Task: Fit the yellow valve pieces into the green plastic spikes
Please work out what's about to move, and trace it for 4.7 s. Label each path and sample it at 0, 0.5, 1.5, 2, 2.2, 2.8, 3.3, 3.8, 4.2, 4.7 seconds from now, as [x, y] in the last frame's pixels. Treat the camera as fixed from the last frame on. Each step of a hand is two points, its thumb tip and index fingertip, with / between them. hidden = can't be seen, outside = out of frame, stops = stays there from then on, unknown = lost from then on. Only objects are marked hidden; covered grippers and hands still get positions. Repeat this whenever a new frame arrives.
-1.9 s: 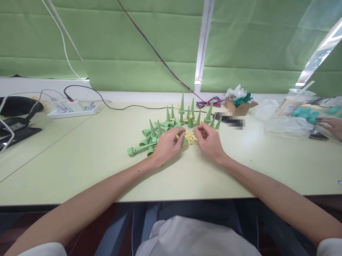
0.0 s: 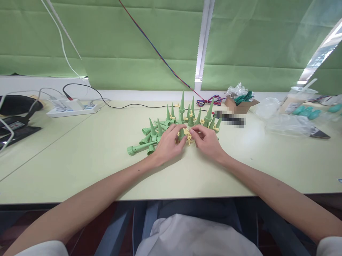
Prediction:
right hand: [190, 131]/[190, 135] [190, 131]/[189, 135] [188, 134]/[188, 135] [188, 134]/[189, 136] [188, 134]/[190, 138] [189, 131]/[199, 142] [188, 135]/[189, 136] [188, 132]/[194, 141] [190, 130]/[193, 137] [188, 134]/[190, 138]

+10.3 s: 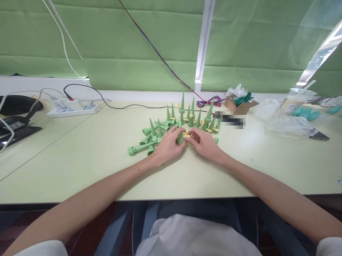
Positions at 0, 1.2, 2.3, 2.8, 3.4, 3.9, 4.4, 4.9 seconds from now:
small yellow valve piece: [186, 135] [186, 135] [187, 136] [186, 136] [187, 140] [185, 141] [186, 144] [187, 145]
left hand: [186, 140]/[187, 133] [187, 140]/[188, 133] [188, 142]/[189, 135] [188, 142]/[189, 135] [185, 144]/[191, 132] [184, 148]/[194, 142] [184, 149]/[192, 145] [184, 150]/[192, 146]
right hand: [187, 138]/[189, 139] [187, 137]/[189, 141] [188, 137]/[191, 142] [188, 137]/[192, 143] [184, 143]/[191, 143] [184, 145]/[192, 145] [186, 147]/[193, 146] [186, 148]/[193, 146]

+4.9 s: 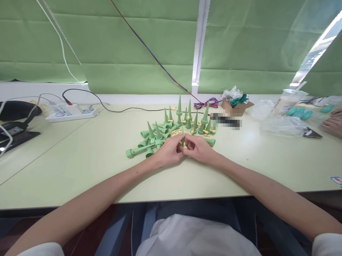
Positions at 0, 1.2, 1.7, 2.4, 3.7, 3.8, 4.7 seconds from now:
green plastic spike: [183, 142] [183, 140] [182, 139] [180, 139] [189, 133] [185, 130] [182, 126]
left hand: [181, 151]/[189, 147] [182, 150]/[191, 136] [183, 148]/[189, 144] [186, 145]/[187, 143] [193, 154]/[194, 152] [194, 159]/[194, 162] [194, 161]/[187, 167]
right hand: [184, 149]/[190, 148] [181, 147]/[191, 147] [182, 145]/[192, 147] [183, 138]/[195, 146] [192, 125]/[193, 132] [188, 123]/[188, 128] [180, 119]/[183, 126]

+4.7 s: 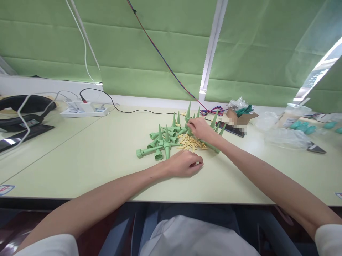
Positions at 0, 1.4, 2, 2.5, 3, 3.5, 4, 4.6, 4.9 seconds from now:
green plastic spike: [182, 132] hidden hidden hidden [188, 129] [196, 138] [192, 141] [191, 150] [190, 147]
left hand: [201, 165]/[194, 171] [202, 165]/[195, 171] [201, 165]/[194, 171] [202, 165]/[194, 171] [199, 159]/[197, 165] [194, 137]/[194, 135] [197, 141]/[196, 142] [196, 141]/[186, 150] [195, 142]/[187, 149]
right hand: [189, 124]/[191, 131] [188, 129]/[181, 130] [188, 131]/[183, 132] [188, 128]/[182, 126] [193, 123]/[189, 121] [198, 133]/[201, 134] [193, 138]/[195, 140] [194, 145]/[195, 147] [194, 147]/[194, 146]

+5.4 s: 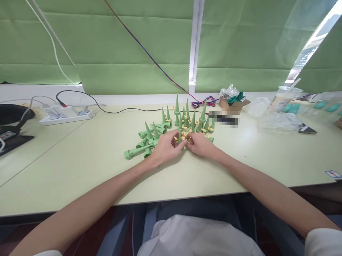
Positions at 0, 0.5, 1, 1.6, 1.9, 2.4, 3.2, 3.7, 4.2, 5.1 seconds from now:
green plastic spike: [180, 141] [181, 142] [178, 139] [175, 138] [172, 135] [173, 136] hidden hidden [175, 141] [175, 135]
small yellow valve piece: hidden hidden hidden [185, 143] [186, 143] [186, 138] [184, 131] [182, 132] [187, 129] [183, 132]
left hand: [186, 141]/[182, 141] [186, 141]/[177, 146] [184, 138]/[174, 145] [178, 138]/[170, 143] [177, 135]/[170, 143] [181, 132]/[172, 141] [182, 136]/[181, 139] [178, 133]/[177, 140] [174, 128]/[173, 131] [180, 134]/[173, 143]
right hand: [187, 143]/[186, 143] [187, 144]/[187, 143] [188, 145]/[187, 143] [188, 145]/[184, 143] [189, 145]/[185, 144] [187, 141]/[185, 140] [186, 129]/[189, 131] [184, 133]/[183, 133] [186, 129]/[188, 136] [185, 133]/[186, 139]

